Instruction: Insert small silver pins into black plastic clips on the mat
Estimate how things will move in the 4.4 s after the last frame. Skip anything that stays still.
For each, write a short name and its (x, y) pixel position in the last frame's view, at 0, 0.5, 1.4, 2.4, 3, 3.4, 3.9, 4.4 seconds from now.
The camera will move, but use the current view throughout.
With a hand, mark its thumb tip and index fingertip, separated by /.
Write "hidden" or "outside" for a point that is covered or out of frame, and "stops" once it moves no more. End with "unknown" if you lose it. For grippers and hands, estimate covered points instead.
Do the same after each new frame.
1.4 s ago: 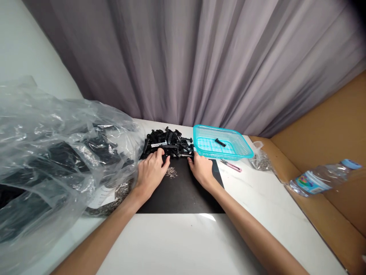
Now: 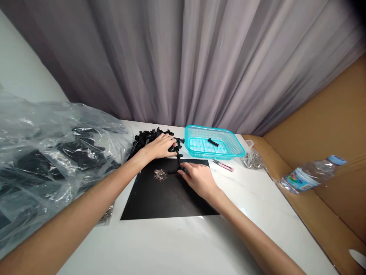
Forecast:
black plastic clip: (174, 172) (177, 171) (180, 170) (181, 173) (182, 172) (188, 173) (191, 178) (195, 183)
turquoise plastic basket: (214, 143) (212, 143) (206, 142) stops
left hand: (178, 153)/(174, 147) (180, 143)/(180, 142) (184, 171)/(185, 165) (187, 175)/(187, 175) (193, 176)/(192, 166) (194, 177)/(193, 166) (197, 193)/(194, 168) (199, 200)/(197, 173)
right hand: (183, 169)/(184, 167) (211, 156)/(206, 152) (223, 165)/(221, 163) (209, 175)/(200, 170) (206, 173)/(203, 174) (203, 177)/(198, 178) (202, 174)/(198, 173) (203, 173)/(201, 173)

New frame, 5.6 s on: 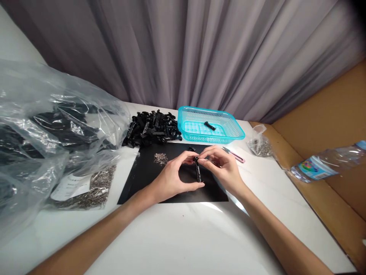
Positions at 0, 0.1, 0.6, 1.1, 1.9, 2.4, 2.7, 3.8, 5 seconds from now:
black plastic clip: (198, 170) (197, 170) (196, 171) (195, 170) (196, 171) (195, 173) (195, 173) (151, 131) (184, 157)
thin metal pick: hidden hidden (208, 166) (207, 169) (206, 159) (210, 156) (210, 156) (173, 172) (199, 165)
left hand: (204, 186)/(201, 158) (204, 185)/(201, 158) (202, 185)/(200, 159) (199, 184)/(199, 156) (202, 187)/(200, 165) (201, 188)/(198, 163) (201, 188)/(199, 162) (166, 138)/(153, 126) (186, 167)/(187, 146)
right hand: (200, 160)/(201, 160) (200, 160)/(201, 160) (202, 162)/(197, 163) (201, 165)/(195, 167) (209, 149)/(203, 159) (204, 153)/(198, 162) (204, 154)/(197, 165) (173, 165)/(168, 167) (194, 166)/(190, 166)

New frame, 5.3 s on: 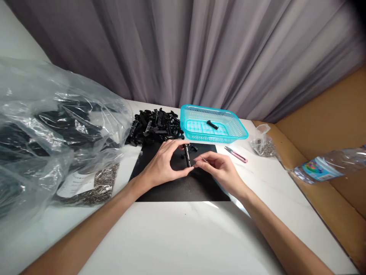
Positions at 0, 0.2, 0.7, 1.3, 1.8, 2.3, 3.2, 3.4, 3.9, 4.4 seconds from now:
thin metal pick: (203, 160) (200, 160) (205, 164) (205, 166) (208, 167) (205, 160) (206, 161) (206, 161) (211, 161) (214, 163)
left hand: (190, 165)/(191, 144) (190, 166)/(190, 144) (189, 167)/(192, 145) (188, 167)/(194, 148) (190, 168)/(197, 148) (191, 168)/(198, 149) (190, 166)/(192, 146) stops
right hand: (197, 164)/(195, 162) (196, 166)/(192, 162) (197, 165)/(196, 162) (193, 169)/(192, 169) (196, 170)/(193, 173) (192, 171)/(195, 171) (205, 158)/(198, 163) (204, 160)/(197, 165) (206, 163)/(198, 167) (209, 164)/(200, 167)

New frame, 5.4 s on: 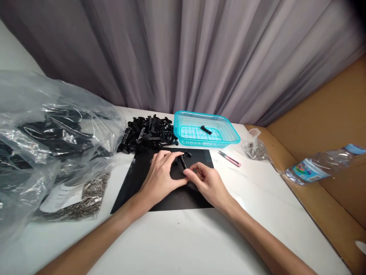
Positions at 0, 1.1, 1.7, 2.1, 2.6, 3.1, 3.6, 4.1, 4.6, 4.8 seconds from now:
black plastic clip: (184, 164) (213, 129) stops
black plastic clip: (186, 155) (184, 155) (178, 157) (177, 159) (179, 163) (183, 165) (189, 171) (189, 172) (190, 173) (190, 175)
left hand: (184, 175)/(183, 155) (179, 163)/(184, 154) (182, 163)/(179, 150) (183, 163)/(182, 149) (188, 173)/(183, 151) (191, 176)/(185, 153) (196, 185)/(193, 158) (197, 185)/(193, 160) (198, 186)/(195, 156) (199, 188)/(195, 159)
right hand: (187, 170)/(190, 178) (204, 162)/(199, 159) (200, 165)/(197, 165) (199, 169)/(196, 166) (198, 167)/(195, 167) (202, 165)/(199, 163) (197, 167)/(196, 170) (197, 168)/(197, 165) (200, 164)/(198, 159) (199, 163)/(197, 165)

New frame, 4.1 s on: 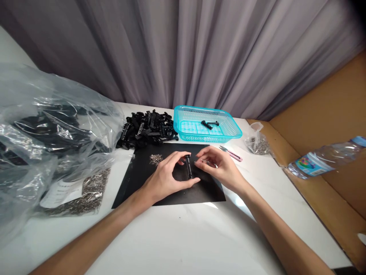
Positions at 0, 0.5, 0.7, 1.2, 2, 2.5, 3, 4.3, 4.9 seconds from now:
black plastic clip: (189, 167) (190, 168) (190, 169) (190, 170) (190, 172) (187, 170) (187, 169) (189, 171) (188, 174)
thin metal pick: hidden hidden hidden hidden (198, 171) (196, 179) hidden (202, 161) (204, 163)
left hand: (197, 180)/(192, 155) (198, 181)/(195, 150) (199, 182)/(195, 154) (200, 184)/(194, 155) (198, 185)/(194, 161) (195, 180)/(190, 160) (196, 182)/(190, 160) (198, 183)/(192, 165) (196, 188)/(193, 168)
right hand: (197, 163)/(197, 160) (200, 158)/(197, 154) (199, 158)/(197, 160) (194, 160)/(193, 162) (195, 162)/(190, 162) (191, 165)/(184, 161) (208, 154)/(195, 151) (195, 161)/(197, 162) (194, 164)/(194, 166)

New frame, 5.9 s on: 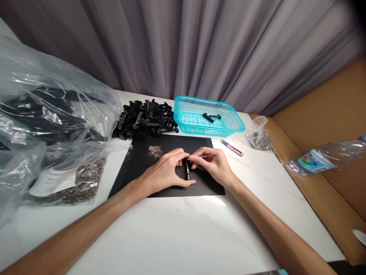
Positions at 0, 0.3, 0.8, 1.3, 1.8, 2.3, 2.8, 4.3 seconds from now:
black plastic clip: (186, 168) (188, 167) (150, 128) (152, 132) (150, 135) (163, 137) (178, 154) (181, 154)
thin metal pick: (204, 157) (204, 154) (193, 159) (183, 163) (174, 167) (182, 170) (197, 163) (189, 176)
left hand: (195, 182)/(191, 166) (196, 182)/(192, 163) (136, 118)/(160, 126) (149, 123)/(160, 128) (159, 126)/(164, 132) (175, 141)/(170, 133) (184, 166)/(185, 144) (184, 166)/(191, 142)
right hand: (192, 158)/(190, 161) (195, 152)/(195, 155) (192, 152)/(188, 158) (160, 171)/(157, 158) (171, 168)/(165, 162) (179, 163)/(177, 166) (190, 159)/(188, 158) (190, 167)/(177, 159)

